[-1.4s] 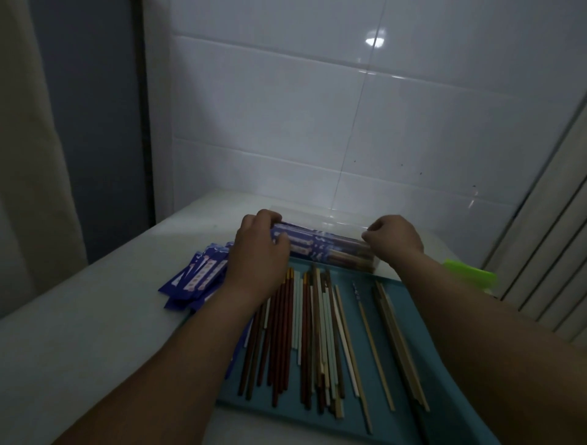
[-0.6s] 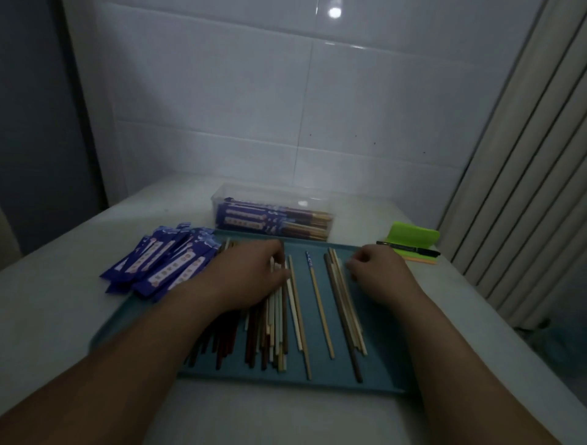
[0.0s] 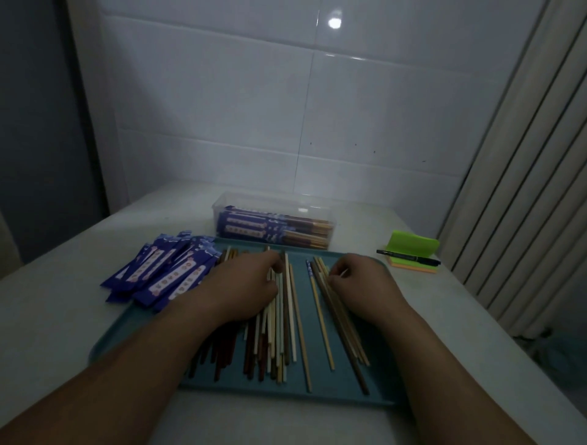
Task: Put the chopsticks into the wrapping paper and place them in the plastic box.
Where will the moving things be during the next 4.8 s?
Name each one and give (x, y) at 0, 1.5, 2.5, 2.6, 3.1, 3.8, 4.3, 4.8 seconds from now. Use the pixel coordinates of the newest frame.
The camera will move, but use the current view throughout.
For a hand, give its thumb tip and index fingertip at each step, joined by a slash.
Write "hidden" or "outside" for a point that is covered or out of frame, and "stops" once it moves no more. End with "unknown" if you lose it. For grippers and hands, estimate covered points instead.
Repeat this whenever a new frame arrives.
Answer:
left hand: (275, 278)/(282, 267) (269, 271)/(275, 259) (285, 286)/(283, 273) (282, 285)/(289, 268) (312, 311)/(296, 298) (313, 307)/(289, 309) (317, 305)/(292, 308) (315, 261)/(300, 282)
right hand: (333, 275)/(333, 278) (336, 290)/(343, 289) (336, 276)/(336, 281) (341, 280)/(339, 282) (330, 291)/(333, 296) (337, 291)/(346, 301) (322, 296)/(345, 299) (312, 266)/(309, 272)

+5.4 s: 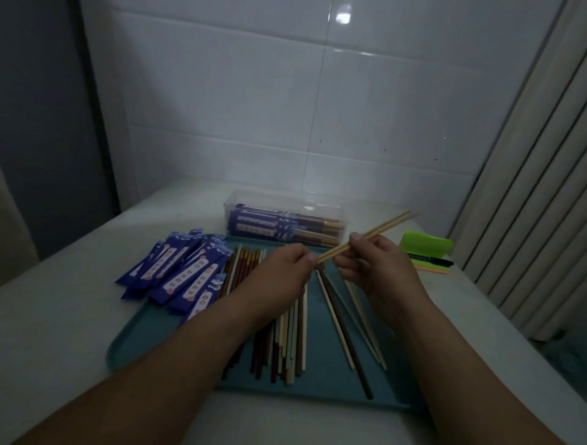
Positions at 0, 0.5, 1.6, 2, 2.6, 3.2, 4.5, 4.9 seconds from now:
pair of tan bamboo chopsticks: (363, 239) (360, 244) (364, 246) (380, 241) (375, 237) (338, 254) (282, 201) (281, 204)
blue paper chopstick sleeve: (197, 310) hidden (293, 255) (297, 264) (295, 266) (302, 266) (256, 204) (255, 206)
left hand: (312, 253)/(321, 270) (269, 240)/(261, 238) (290, 257)/(286, 260) (308, 273)/(292, 272) (311, 271)/(296, 273) (319, 270)/(303, 270) (224, 201)/(222, 193) (227, 213)/(227, 200)
right hand: (351, 235)/(351, 243) (348, 235)/(343, 245) (351, 236)/(346, 249) (370, 229)/(364, 243) (359, 227)/(354, 243) (361, 230)/(353, 243) (330, 193)/(324, 200) (327, 193)/(328, 205)

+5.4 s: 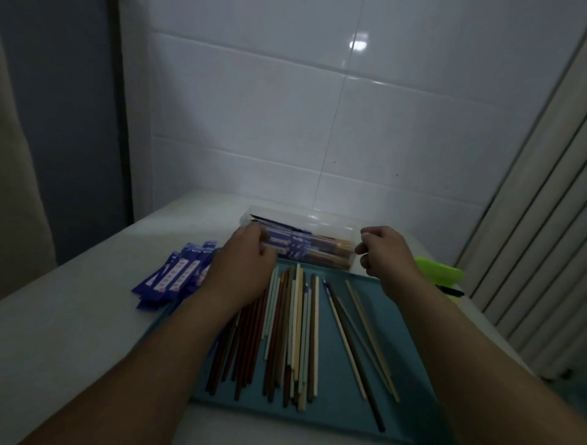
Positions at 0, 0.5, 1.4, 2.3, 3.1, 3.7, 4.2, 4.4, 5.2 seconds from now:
pair of cream chopsticks: hidden hidden hidden hidden hidden (344, 351) (355, 294) (370, 275) (373, 278)
left hand: (268, 244)/(269, 241) (306, 282)/(304, 286) (304, 284)/(293, 291) (304, 289)/(297, 297) (317, 283)/(309, 290) (321, 286)/(313, 293) (348, 287)/(327, 306) (345, 292)/(334, 305) (251, 290)/(228, 257)
right hand: (368, 239)/(360, 235) (365, 295)/(363, 303) (361, 312)/(377, 322) (315, 318)/(322, 322) (331, 318)/(337, 319) (322, 324)/(339, 323) (361, 274)/(355, 292) (364, 270)/(361, 278) (351, 272)/(343, 290)

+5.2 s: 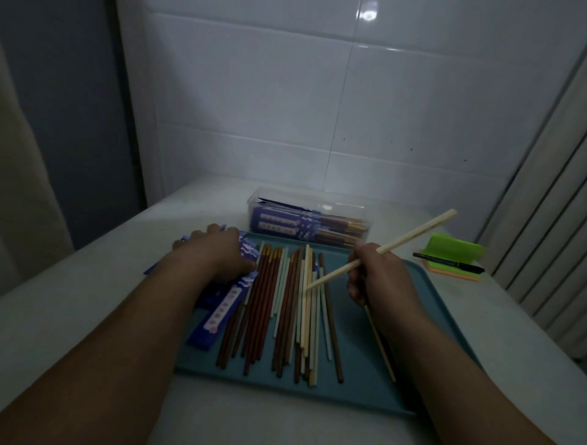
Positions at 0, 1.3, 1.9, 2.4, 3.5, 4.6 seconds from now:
pair of cream chopsticks: (382, 250) (380, 246) (403, 241) (405, 241) (358, 246) (314, 253)
blue paper chopstick sleeve: hidden (302, 234) (305, 245) (312, 253) (309, 257) (294, 259)
blue paper chopstick sleeves, overlapping: hidden (294, 293) (298, 306) stops
left hand: (258, 266)/(234, 235) (309, 248)/(307, 240) (315, 250)/(313, 237) (327, 257)/(313, 260) (323, 261)/(307, 270) (303, 254)/(285, 258)
right hand: (359, 244)/(351, 262) (356, 240)/(348, 256) (385, 230)/(375, 246) (391, 226)/(379, 246) (397, 217)/(370, 233) (351, 236)/(348, 250)

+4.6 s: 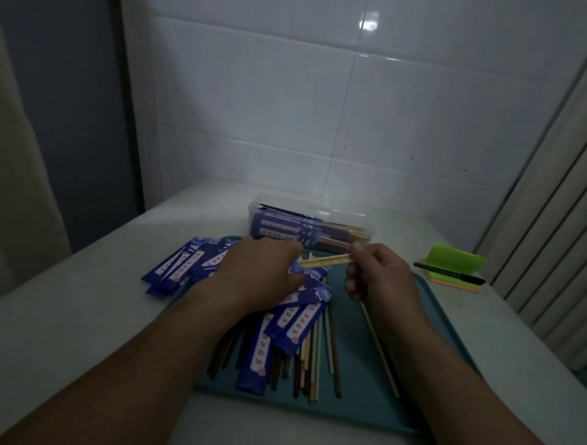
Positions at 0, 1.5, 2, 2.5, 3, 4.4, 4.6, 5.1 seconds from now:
pair of cream chopsticks: (316, 262) (328, 221) stops
blue paper chopstick sleeve: (294, 267) (287, 213) stops
pair of pale green chopsticks: hidden hidden hidden hidden hidden (347, 337) (345, 292) (355, 256)
blue paper chopstick sleeve: (298, 297) (298, 297) (303, 275) (307, 253) (309, 269) (305, 261) (315, 256) (323, 269)
blue paper chopstick sleeves, overlapping: (300, 321) (300, 321) (300, 321) (300, 321) (304, 290) (294, 307) stops
wooden chopstick with blue patterned top: (375, 338) (375, 338) (375, 338) (376, 334) (357, 334) stops
left hand: (305, 263)/(287, 267) (287, 244)/(286, 242) (312, 291)/(303, 285) (306, 262)/(304, 264) (314, 293)/(303, 273) (309, 268)/(301, 266) (327, 258)/(310, 271) (331, 274)/(319, 280)
right hand: (354, 246)/(351, 260) (360, 212)/(360, 226) (362, 269)/(367, 284) (360, 300)/(376, 310) (345, 283)/(349, 288) (323, 304)/(342, 313) (346, 261)/(347, 279) (348, 260)/(341, 264)

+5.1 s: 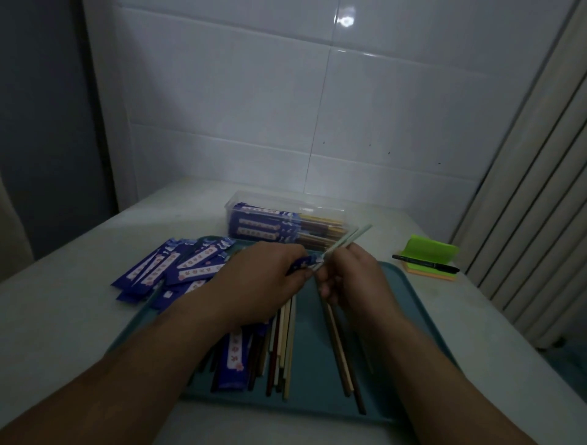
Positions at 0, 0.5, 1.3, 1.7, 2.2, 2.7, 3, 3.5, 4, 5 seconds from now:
pair of pale green chopsticks: (335, 250) (330, 251) (340, 251) (350, 247) (366, 242) (368, 242) (362, 241) (344, 242) (318, 255) hidden
blue paper chopstick sleeve: (303, 263) (301, 254) (300, 249) (297, 244) (296, 244) (294, 245) (291, 257) stops
left hand: (311, 269)/(300, 275) (308, 258)/(297, 271) (304, 258)/(296, 272) (305, 250)/(294, 265) (300, 250)/(295, 257) (296, 248)/(296, 252) (305, 266)/(287, 264) (313, 266)/(296, 267) (303, 260)/(289, 275) (305, 269)/(299, 258)
right hand: (328, 254)/(321, 258) (329, 241)/(318, 251) (350, 236)/(344, 243) (350, 238)/(347, 242) (367, 229)/(363, 238) (369, 230)/(367, 237) (364, 227)/(361, 237) (344, 228)/(338, 238) (354, 230)/(348, 242) (337, 239)/(330, 260)

